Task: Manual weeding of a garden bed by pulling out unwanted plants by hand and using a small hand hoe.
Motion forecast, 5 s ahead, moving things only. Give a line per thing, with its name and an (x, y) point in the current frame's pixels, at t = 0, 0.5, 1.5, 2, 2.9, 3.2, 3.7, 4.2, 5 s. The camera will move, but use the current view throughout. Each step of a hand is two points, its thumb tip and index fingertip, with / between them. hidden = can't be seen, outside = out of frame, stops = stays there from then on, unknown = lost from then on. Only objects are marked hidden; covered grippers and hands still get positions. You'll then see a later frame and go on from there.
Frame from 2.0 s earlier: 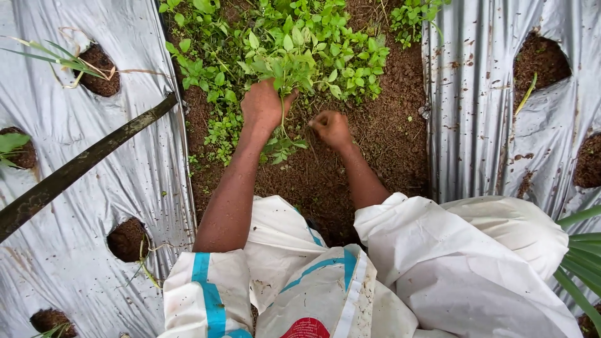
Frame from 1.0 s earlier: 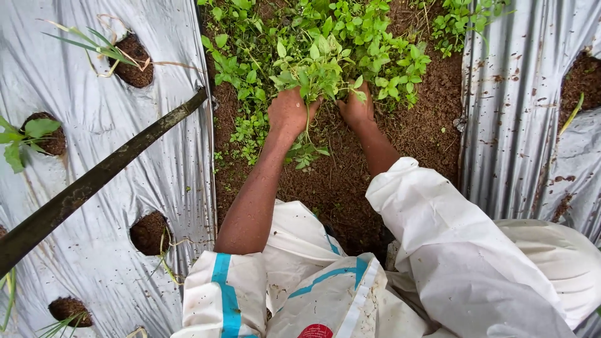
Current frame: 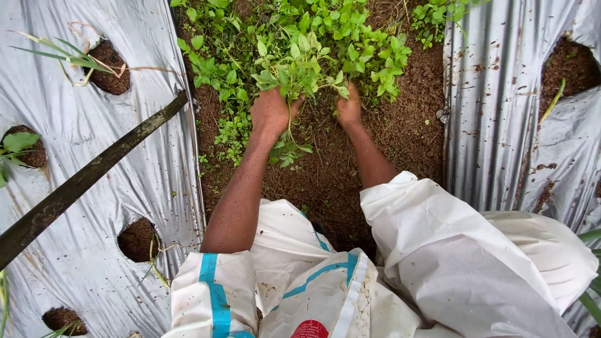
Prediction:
large bunch of leafy weeds: (294, 73) (299, 63) (289, 61) (291, 62) stops
small weed sprig: hidden hidden (373, 76) (373, 77) (372, 73) (378, 72) (440, 85) (372, 71) (345, 54)
left hand: (305, 101)/(284, 95) (317, 82)/(294, 86) (315, 87)/(290, 83) (321, 92)/(288, 85) (327, 88)/(290, 81) (325, 89)/(290, 82) (327, 88)/(288, 82) (327, 91)/(289, 83) (317, 91)/(292, 92)
right hand: (348, 84)/(352, 81) (336, 106)/(340, 82) (364, 97)/(384, 100) (360, 97)/(367, 105) (345, 98)/(364, 96) (357, 86)/(369, 102) (420, 82)/(424, 89) (364, 92)/(367, 94) (334, 88)/(341, 77)

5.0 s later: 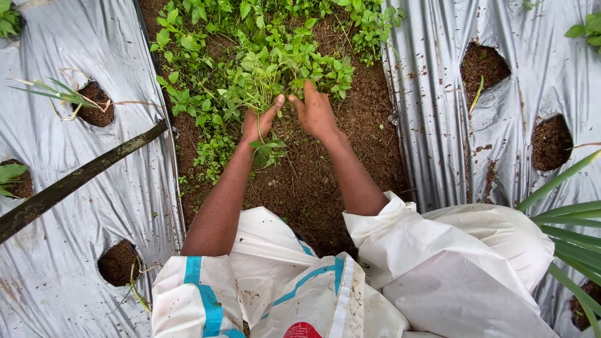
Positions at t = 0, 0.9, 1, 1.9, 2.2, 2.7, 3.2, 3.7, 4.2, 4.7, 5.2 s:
large bunch of leafy weeds: (258, 86) (245, 87) (249, 89) (254, 87) (252, 86) (253, 88) (251, 87) (242, 87) (236, 88) (244, 91) (258, 89)
small leafy weed clump: (338, 75) (340, 79) (340, 79) (340, 78) (354, 68) (330, 80) (339, 76) (331, 77) (294, 86) hidden hidden
short brown stick: hidden hidden hidden hidden hidden hidden hidden hidden (278, 71) (240, 41) (282, 36)
left hand: (280, 105)/(261, 112) (265, 97)/(246, 108) (268, 100)/(253, 108) (275, 103)/(264, 111) (271, 103)/(262, 109) (271, 103)/(261, 109) (271, 102)/(262, 111) (262, 103)/(253, 109) (269, 90)/(255, 99) (261, 113)/(259, 114) (283, 114)/(258, 126)
right hand: (293, 101)/(299, 93) (336, 100)/(350, 93) (330, 99)/(346, 87) (329, 107)/(341, 98) (362, 91)/(370, 92) (324, 111)/(337, 101) (349, 103)/(350, 100) (326, 119)/(330, 113) (286, 98)/(297, 98) (273, 119)/(268, 112) (308, 93)/(281, 58)

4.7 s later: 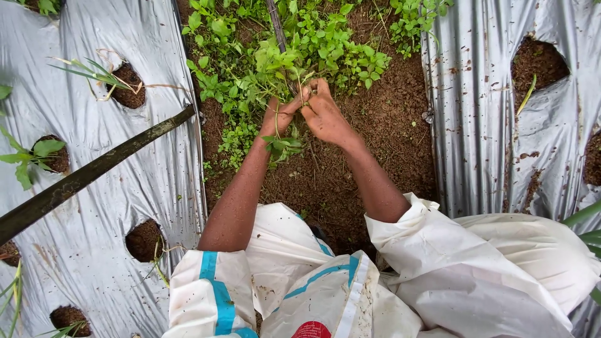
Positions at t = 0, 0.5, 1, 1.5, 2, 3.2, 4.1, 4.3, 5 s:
large bunch of leafy weeds: (274, 77) (289, 76) (294, 73) (277, 74) stops
short brown stick: (276, 24) (321, 20) hidden hidden hidden hidden hidden hidden hidden
left hand: (290, 102)/(288, 102) (313, 104)/(287, 114) (319, 103)/(300, 85) (310, 97)/(290, 100) (299, 95)/(283, 110) (303, 98)/(286, 115) stops
right hand: (304, 109)/(298, 100) (342, 83)/(318, 45) (336, 68)/(331, 60) (326, 74)/(297, 73) (352, 97)/(361, 89) (335, 96)/(349, 85) (334, 87)/(346, 78) (340, 91)/(342, 89) (373, 82)/(378, 86)

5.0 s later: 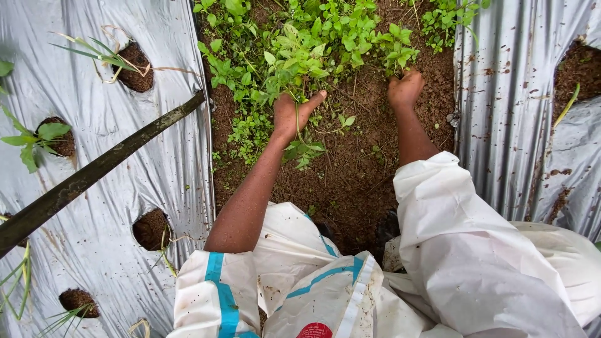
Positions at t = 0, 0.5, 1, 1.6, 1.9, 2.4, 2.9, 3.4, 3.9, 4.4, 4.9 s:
handful of green weeds: (396, 51) (413, 52) (396, 55) (471, 64) (419, 33) (415, 58) (395, 44) (388, 24) (386, 71) (418, 24) (396, 61)
right hand: (397, 77)/(402, 82) (401, 76)/(410, 75) (387, 70)/(393, 75) (451, 73)/(456, 71) (401, 59)/(426, 45) (410, 70)/(414, 71) (402, 69)/(405, 55) (387, 52)/(395, 41) (393, 84)/(398, 67) (405, 30)/(412, 31) (401, 73)/(409, 68)

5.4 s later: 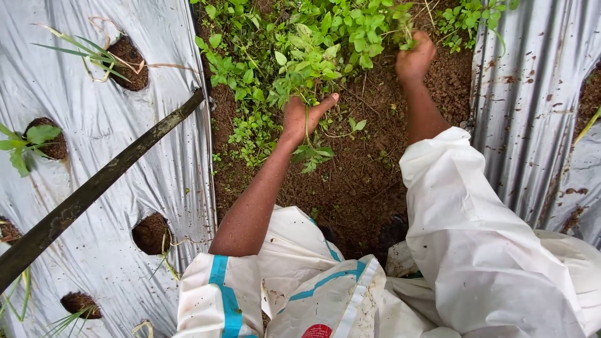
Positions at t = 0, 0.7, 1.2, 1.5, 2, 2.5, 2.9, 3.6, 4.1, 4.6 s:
large bunch of leafy weeds: (305, 69) (303, 66) (306, 69) (307, 69) (303, 69) (308, 63) (299, 68) (300, 67) (291, 69) (288, 68)
handful of green weeds: (402, 26) (422, 20) (482, 49) (406, 33) (378, 32) (355, 106) (368, 66) (451, 42) (342, 71) (410, 53)
right hand: (411, 48)/(414, 37) (414, 38)/(429, 34) (472, 58)/(471, 63) (404, 53)/(407, 54) (386, 54)/(388, 43) (373, 122)/(371, 117) (377, 76)/(378, 60) (418, 52)/(432, 47) (358, 83)/(349, 78) (410, 74)/(408, 71)

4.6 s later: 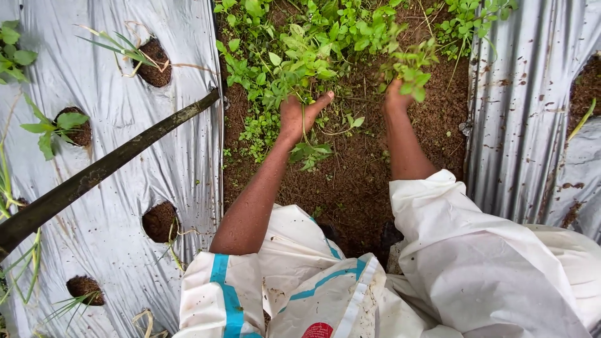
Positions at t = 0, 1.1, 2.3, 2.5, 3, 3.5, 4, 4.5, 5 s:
large bunch of leafy weeds: (300, 68) (304, 70) (321, 85) (349, 114) (397, 117) (402, 104) (404, 114) (405, 135) (405, 135)
handful of green weeds: (411, 66) (465, 22) hidden hidden hidden hidden hidden hidden hidden
left hand: (335, 97)/(307, 109) (335, 87)/(292, 88) (339, 105)/(317, 92) (339, 142)/(335, 132) (372, 123)/(383, 114) (364, 111)/(391, 70) (372, 123)/(390, 98) (369, 133)/(398, 118) (368, 134)/(397, 117)
right hand: (411, 85)/(410, 82) (423, 39)/(443, 44) (425, 40)/(435, 48) (454, 63)/(465, 64) (446, 47)/(450, 49) (444, 47)/(457, 46) (465, 52)/(460, 57) (458, 45)/(463, 35) (461, 30)/(466, 20)

